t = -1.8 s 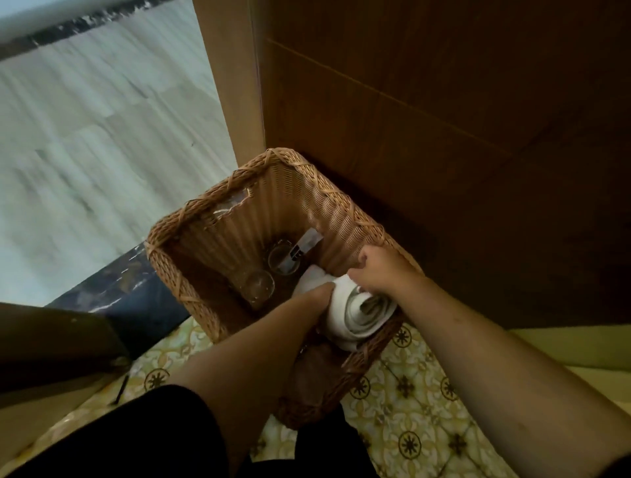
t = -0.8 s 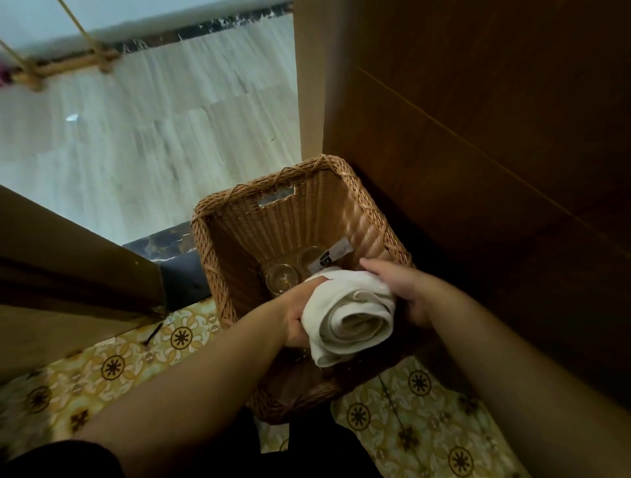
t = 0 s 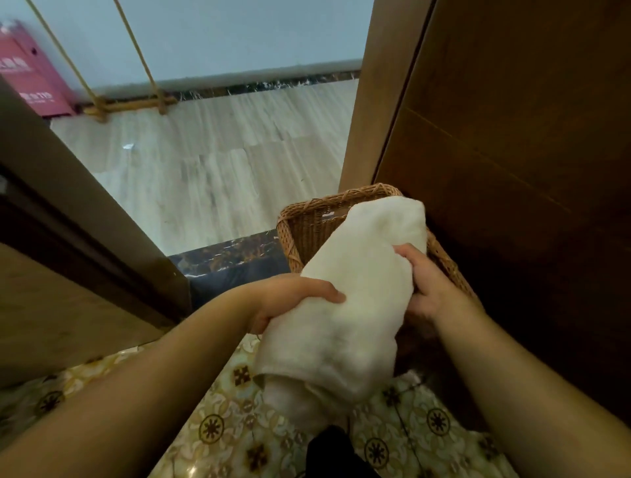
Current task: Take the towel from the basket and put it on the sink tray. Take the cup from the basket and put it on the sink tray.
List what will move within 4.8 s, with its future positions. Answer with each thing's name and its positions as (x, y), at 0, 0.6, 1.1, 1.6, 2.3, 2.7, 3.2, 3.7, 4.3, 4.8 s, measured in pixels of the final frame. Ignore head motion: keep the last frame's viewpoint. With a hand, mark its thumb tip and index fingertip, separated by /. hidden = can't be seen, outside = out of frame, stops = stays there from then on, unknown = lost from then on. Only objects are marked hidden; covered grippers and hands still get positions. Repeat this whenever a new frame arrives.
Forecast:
rolled white towel: (345, 301) outside hidden outside outside outside outside outside outside hidden
left hand: (342, 298)/(331, 300) outside unknown
right hand: (384, 250)/(373, 256) outside/(29, 287) outside outside outside outside outside outside outside outside

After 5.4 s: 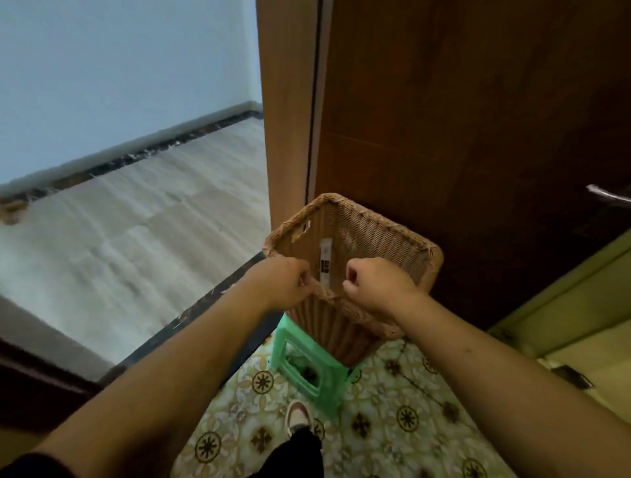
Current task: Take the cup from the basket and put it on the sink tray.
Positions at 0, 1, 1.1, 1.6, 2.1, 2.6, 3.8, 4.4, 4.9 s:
empty clear plastic cup: hidden (316, 289) (316, 289) (312, 297) (314, 280) (321, 243) hidden hidden hidden
clear plastic cup with toothbrush packet: (325, 268) (325, 268) (325, 268) (321, 279) (325, 269) (340, 234) hidden hidden hidden
left hand: (308, 287)/(302, 288) (323, 284)/(303, 278) (326, 283)/(301, 276) (321, 293)/(307, 285) (325, 283)/(305, 271) (336, 250)/(311, 230) unknown
right hand: (343, 280)/(350, 283) (337, 270)/(335, 255) (335, 275)/(328, 256) (324, 289)/(311, 266) (326, 279)/(318, 260) (341, 249)/(333, 224) unknown

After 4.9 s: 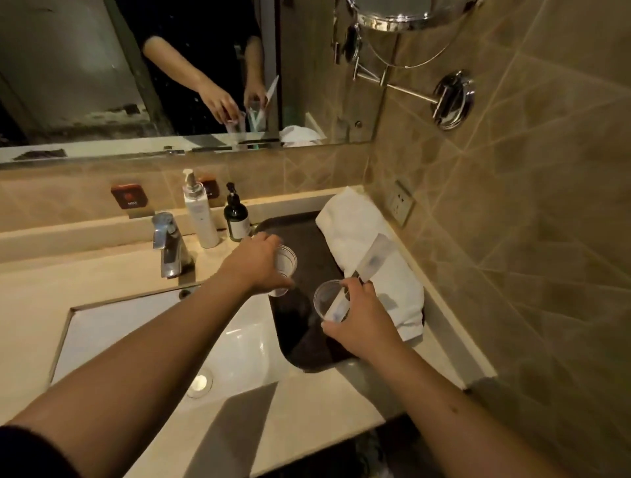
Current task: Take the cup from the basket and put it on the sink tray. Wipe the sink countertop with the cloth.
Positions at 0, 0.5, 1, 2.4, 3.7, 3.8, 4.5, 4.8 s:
empty clear plastic cup: (281, 266) (298, 235) (314, 232) stops
clear plastic cup with toothbrush packet: (333, 301) (310, 262) (317, 252) (318, 256) (321, 257) (321, 257) (284, 282) hidden
left hand: (295, 285)/(280, 242) (305, 244)/(298, 214) (324, 239)/(314, 212) (283, 283)/(273, 280) (321, 278)/(304, 268) (314, 282)/(302, 277) (45, 424)/(35, 423) outside
right hand: (318, 319)/(342, 275) (299, 278)/(321, 251) (306, 265)/(329, 242) (316, 264)/(328, 245) (336, 261)/(337, 261) (327, 266)/(331, 269) (111, 377)/(122, 367) outside

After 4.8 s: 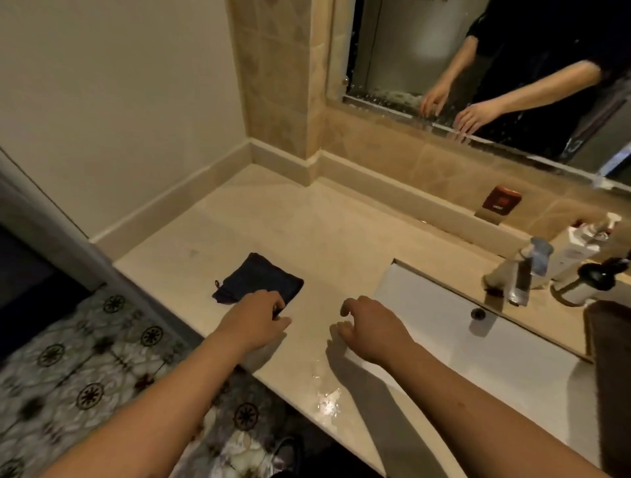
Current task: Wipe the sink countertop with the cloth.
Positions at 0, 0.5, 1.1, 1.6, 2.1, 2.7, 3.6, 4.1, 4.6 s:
dark cleaning cloth: (258, 282) (262, 281) (274, 312) (268, 289) (373, 323) (258, 270) (381, 304) (261, 233) (306, 214)
left hand: (291, 317)/(283, 305) (231, 325)/(220, 264) (227, 319)/(223, 263) (214, 294)/(252, 230) (236, 288)/(268, 231) (214, 259)/(233, 204) (212, 255)/(236, 206) (227, 241)/(236, 192) (228, 240)/(237, 190)
right hand: (338, 319)/(340, 309) (225, 291)/(240, 259) (246, 319)/(251, 292) (237, 279)/(251, 262) (367, 324)/(379, 311) (226, 258)/(235, 249) (362, 296)/(371, 295) (235, 208)/(240, 207) (284, 198)/(295, 194)

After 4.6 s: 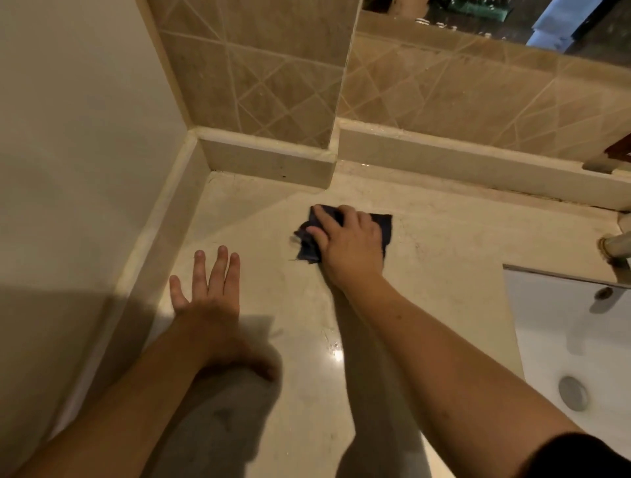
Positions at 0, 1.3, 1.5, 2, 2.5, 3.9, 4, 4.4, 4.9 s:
dark cleaning cloth: (343, 234) (316, 298) (271, 296) (503, 295) (276, 282) (245, 444) (252, 429) (325, 467) (490, 359)
left hand: (282, 368)/(231, 249) (277, 376)/(231, 250) (280, 375)/(233, 252) (278, 383)/(233, 253) (281, 378)/(234, 252) outside/(203, 344) outside/(204, 342) outside/(205, 343) outside/(223, 312)
right hand: (314, 228)/(320, 210) (311, 314)/(306, 283) (267, 323)/(258, 297) (510, 303)/(506, 290) (259, 285)/(262, 271) (206, 473)/(212, 415) (220, 457)/(221, 412) outside/(308, 460) (496, 361)/(502, 344)

